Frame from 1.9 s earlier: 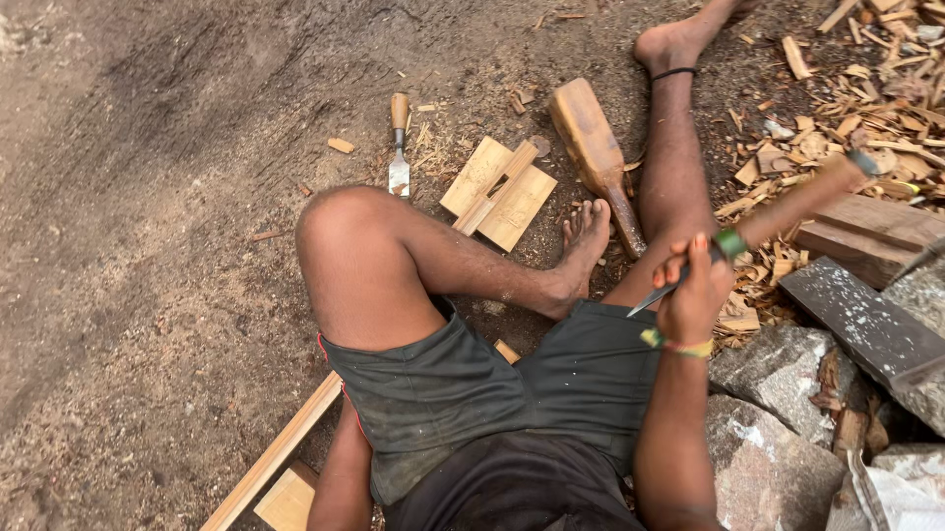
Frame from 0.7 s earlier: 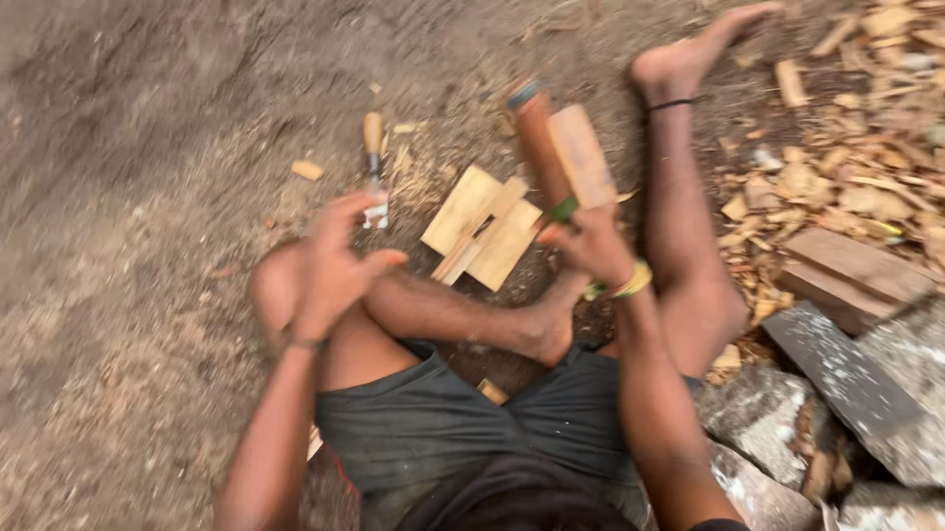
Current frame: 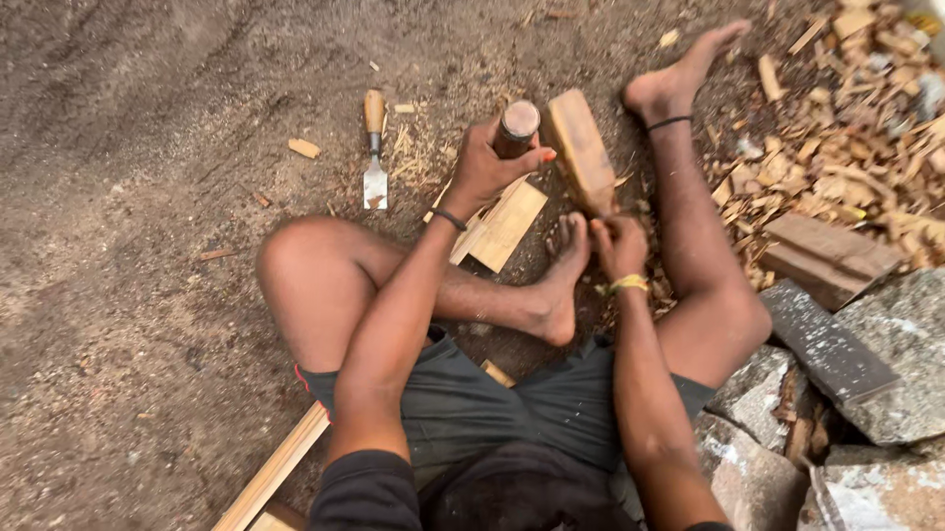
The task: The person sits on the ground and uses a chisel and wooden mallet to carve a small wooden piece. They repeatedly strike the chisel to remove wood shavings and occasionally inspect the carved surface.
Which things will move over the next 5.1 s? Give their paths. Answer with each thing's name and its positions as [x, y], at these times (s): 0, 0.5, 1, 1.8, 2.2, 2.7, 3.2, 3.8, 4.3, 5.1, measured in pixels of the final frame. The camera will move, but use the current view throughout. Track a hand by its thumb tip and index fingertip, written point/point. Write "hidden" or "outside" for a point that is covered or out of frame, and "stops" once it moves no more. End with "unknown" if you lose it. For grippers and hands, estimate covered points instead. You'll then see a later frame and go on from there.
narrow chisel with brown handle and green collar: [512, 139] [527, 126] [539, 161] [536, 164] [552, 167] [536, 133] [559, 149] [571, 171] [557, 169] [559, 179]
wooden mallet: [586, 162] [583, 165] [706, 146] [614, 235] [600, 236] [599, 236] [598, 232] [646, 227] [843, 268] [887, 322]
left hand: [550, 156]/[532, 147] [559, 147]/[540, 126] [564, 192]/[554, 154] [566, 182]/[552, 157] [580, 185]/[571, 159] [570, 153]/[557, 139] [582, 175]/[578, 141] [588, 200]/[589, 157] [575, 199]/[577, 154] [570, 210]/[573, 175]
right hand: [596, 217]/[608, 213] [591, 239]/[615, 231] [629, 254]/[633, 257] [574, 292]/[592, 279] [570, 285]/[572, 290] [570, 281]/[574, 285] [569, 279]/[573, 284] [591, 281]/[614, 268] [703, 266]/[733, 270] [774, 288]/[804, 288]

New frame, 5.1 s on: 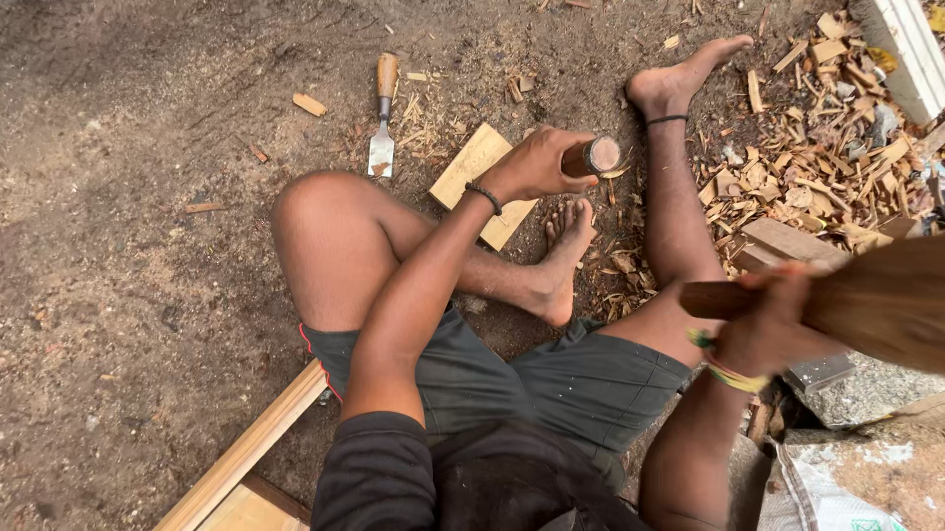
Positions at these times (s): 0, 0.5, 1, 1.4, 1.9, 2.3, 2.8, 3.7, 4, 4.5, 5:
narrow chisel with brown handle and green collar: [582, 159] [574, 165] [571, 167] [577, 158] [568, 157] [575, 152] [569, 160] [560, 171] [505, 96] [512, 110] [532, 115]
wooden mallet: [871, 302] [849, 221] [659, 189] [835, 263] [786, 155] [683, 165] [657, 178] [726, 210] [744, 220] [715, 194] [752, 148]
left hand: [590, 189]/[595, 157] [588, 190]/[596, 147] [586, 197]/[597, 158] [589, 188]/[593, 140] [587, 186]/[590, 150] [586, 185]/[590, 149] [587, 179]/[588, 148] [581, 195]/[582, 160] [545, 108]/[522, 70] [551, 114]/[530, 98] [570, 131]/[550, 104]
right hand: [777, 270]/[800, 272] [724, 260]/[751, 257] [654, 263]/[714, 233] [722, 262]/[743, 258] [706, 246]/[763, 226] [685, 246]/[744, 205] [667, 258]/[731, 212] [672, 286]/[723, 258] [674, 286]/[699, 276] [640, 265]/[656, 260] [654, 239]/[689, 224]

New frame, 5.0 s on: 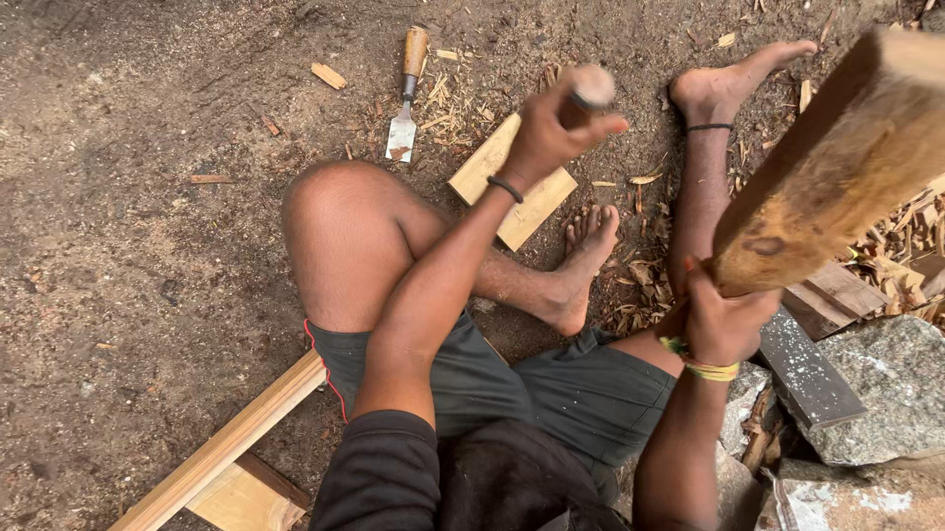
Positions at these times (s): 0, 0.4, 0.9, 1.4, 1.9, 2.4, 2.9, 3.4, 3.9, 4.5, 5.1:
narrow chisel with brown handle and green collar: [579, 106] [608, 157] [587, 156] [577, 153] [565, 175] [554, 176] [477, 114] [560, 146] [540, 183] [561, 176] [518, 122]
wooden mallet: [827, 177] [708, 178] [716, 195] [651, 230] [608, 229] [592, 223] [599, 232] [596, 215] [595, 213] [601, 221] [596, 228]
left hand: [620, 129]/[601, 95] [637, 189]/[632, 138] [619, 187]/[613, 153] [620, 171]/[609, 144] [627, 184]/[611, 166] [644, 169]/[627, 157] [544, 100]/[510, 74] [600, 145]/[590, 100] [609, 166]/[603, 128] [615, 181]/[606, 162] [583, 116]/[557, 101]
right hand: [694, 261]/[736, 250] [699, 264]/[780, 227] [687, 289]/[768, 253] [613, 294]/[622, 275] [575, 278]/[575, 279] [565, 274]/[568, 268] [567, 280]/[573, 277] [570, 264]/[577, 257] [570, 262]/[580, 251] [569, 272]/[572, 271] [568, 276]/[571, 277]

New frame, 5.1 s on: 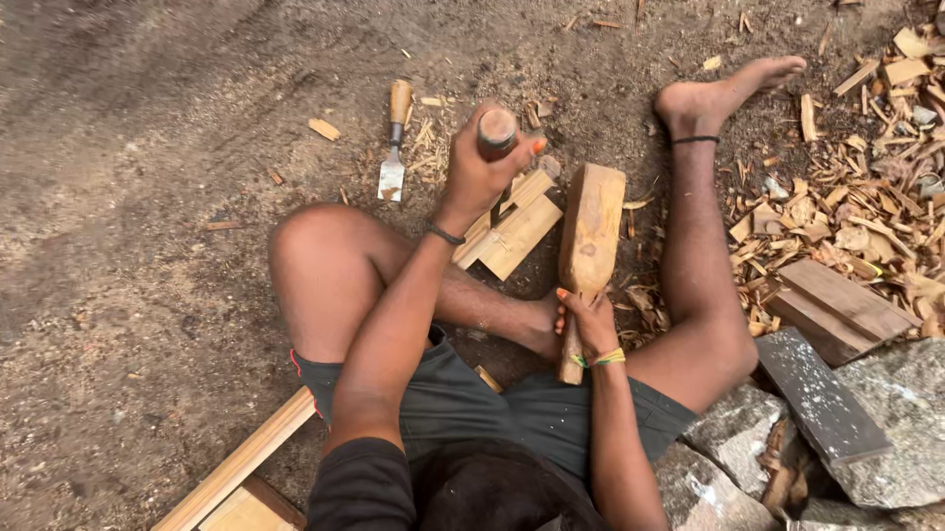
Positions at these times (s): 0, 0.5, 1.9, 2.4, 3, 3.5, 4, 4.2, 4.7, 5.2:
narrow chisel with brown handle and green collar: [496, 148] [528, 160] [546, 202] [545, 188] [548, 67] [536, 106] stops
wooden mallet: [591, 243] [591, 221] [618, 254] [684, 209] [627, 193] [637, 195] [638, 201] [637, 198] [644, 189] [647, 200]
wide flat chisel with light wooden handle: [396, 139] [396, 139] [396, 139] [396, 139] [396, 139] [406, 79] [467, 71] [523, 112] [604, 149] [571, 135]
left hand: [537, 145]/[514, 131] [561, 175]/[548, 132] [558, 236]/[561, 194] [591, 182]/[567, 156] [560, 66]/[554, 29] [426, 84]/[395, 57] [469, 92]/[461, 69] [548, 114]/[532, 89] [611, 163]/[605, 135] [600, 170]/[582, 144]
right hand: [562, 292]/[568, 292] [557, 282]/[565, 279] [623, 346]/[680, 303] [614, 272]/[617, 259] [600, 253]/[620, 245] [604, 255]/[619, 249] [599, 253]/[618, 257] [603, 250]/[620, 255] [620, 248]/[630, 251] [613, 248]/[632, 250]

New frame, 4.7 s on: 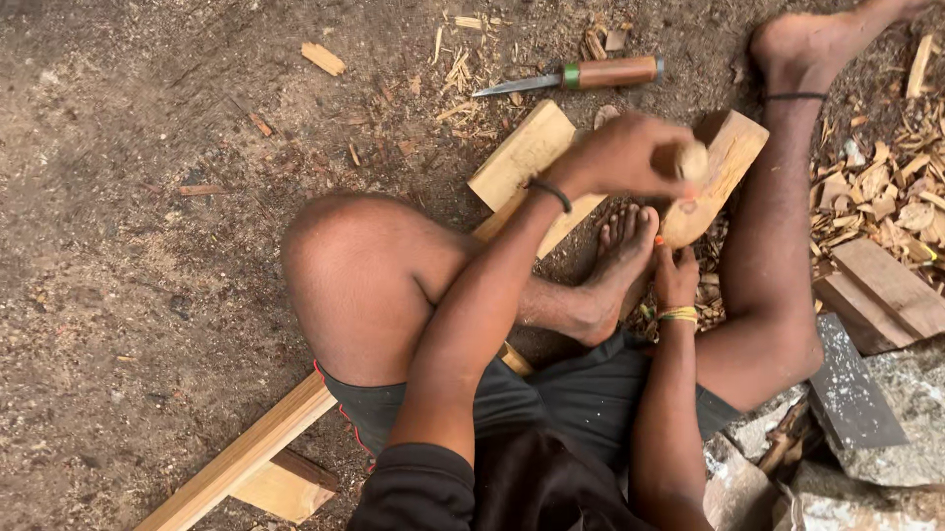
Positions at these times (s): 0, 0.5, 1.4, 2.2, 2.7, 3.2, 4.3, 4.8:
wooden mallet: [706, 189] [709, 205] [712, 198] [709, 198] [714, 194] [911, 345] stops
wide flat chisel with light wooden handle: [679, 161] [669, 172] [666, 221] [660, 223] [656, 201] [651, 235] [639, 227] [619, 213]
left hand: [688, 182]/[683, 143] [686, 210]/[664, 171] [666, 258]/[663, 223] [653, 245]/[666, 221] [647, 231]/[660, 197] [642, 254]/[652, 227] [638, 252]/[642, 221] [620, 240]/[627, 208]
right hand: [660, 242]/[669, 242] [653, 242]/[671, 241] [655, 238]/[668, 239] [652, 240]/[674, 237] [658, 236]/[675, 236] [769, 206]/[763, 179] outside/[846, 216] [729, 175]/[715, 159]

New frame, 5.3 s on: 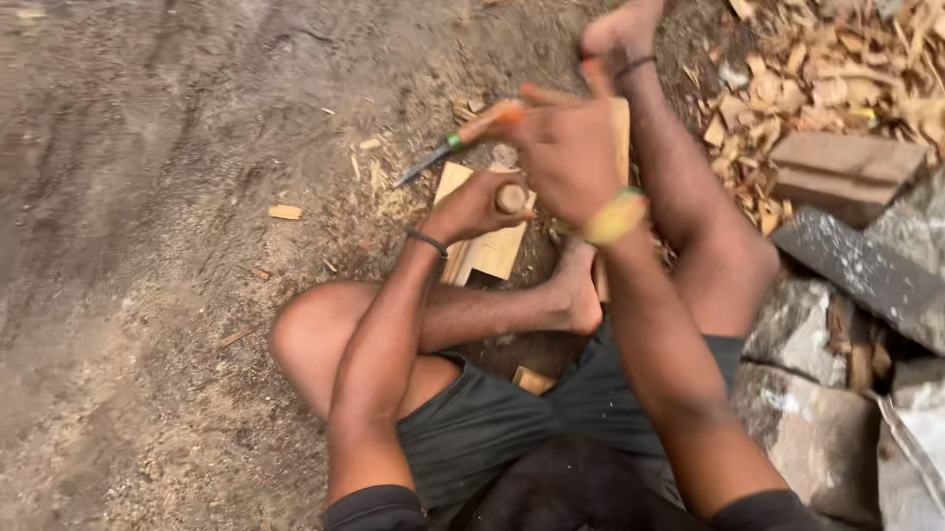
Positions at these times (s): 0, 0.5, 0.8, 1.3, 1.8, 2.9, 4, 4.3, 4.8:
wide flat chisel with light wooden handle: [508, 199] [504, 201] [500, 196] [493, 188] [485, 178] [531, 199] [539, 213] [502, 216] hidden
left hand: [530, 219]/[522, 198] [529, 228]/[529, 202] [520, 219]/[518, 195] [525, 230]/[520, 214] [520, 202]/[510, 194] [549, 216]/[541, 198] [548, 233]/[546, 209] [527, 235]/[523, 209] [513, 233]/[512, 208]
right hand: [509, 127]/[511, 142] [478, 141]/[482, 148] [448, 154]/[491, 166] [455, 162]/[478, 172] [554, 170]/[535, 164] [596, 206]/[596, 196] [537, 143]/[529, 126] [470, 152]/[472, 155] [433, 165]/[455, 171]

